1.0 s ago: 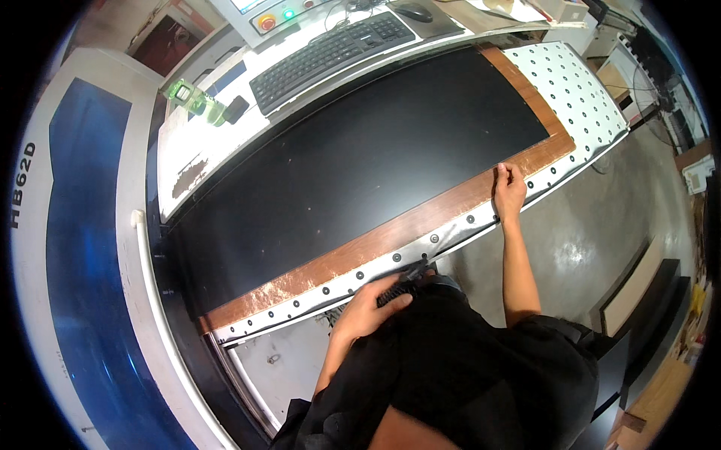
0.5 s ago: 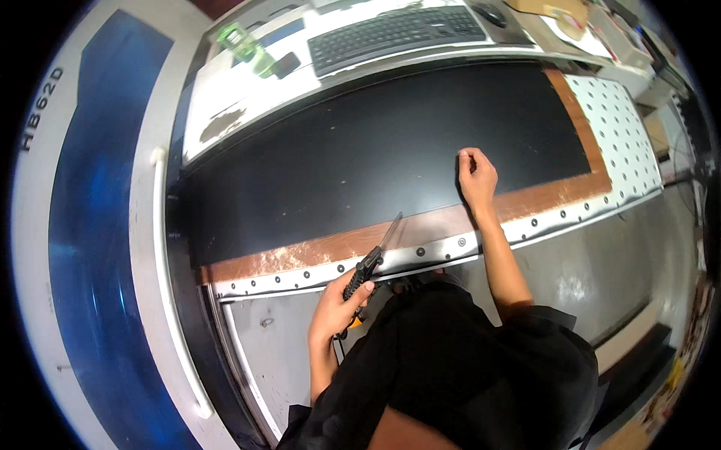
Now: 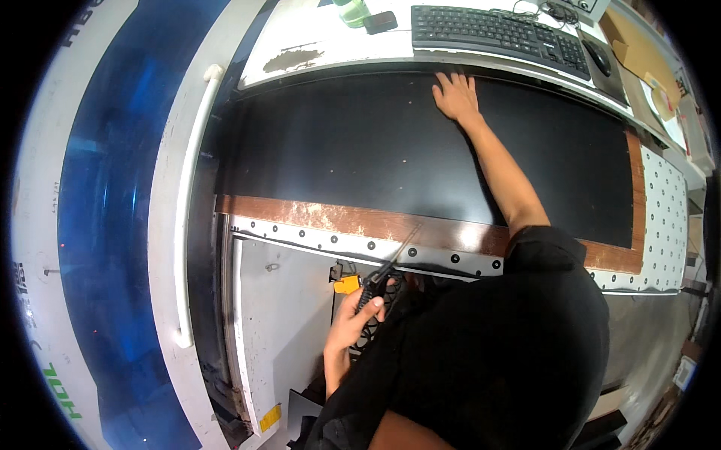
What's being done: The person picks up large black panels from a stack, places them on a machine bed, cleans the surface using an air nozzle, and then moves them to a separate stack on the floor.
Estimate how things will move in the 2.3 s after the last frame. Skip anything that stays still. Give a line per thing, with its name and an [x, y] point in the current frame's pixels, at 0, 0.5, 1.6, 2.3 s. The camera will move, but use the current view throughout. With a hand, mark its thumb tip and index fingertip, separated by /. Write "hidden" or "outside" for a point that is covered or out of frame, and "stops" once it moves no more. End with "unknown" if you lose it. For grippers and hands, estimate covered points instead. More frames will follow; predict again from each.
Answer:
large black panel: [422, 146] [436, 167] [455, 200] [443, 199]
black air nozzle gun: [377, 281] [386, 260] [386, 305] [376, 302]
left hand: [381, 298]/[389, 284] [391, 278]/[397, 264] [372, 328]/[397, 311] [354, 323]/[392, 307]
right hand: [436, 88]/[440, 72] [435, 100]/[439, 82] [442, 127]/[448, 112] [447, 126]/[452, 112]

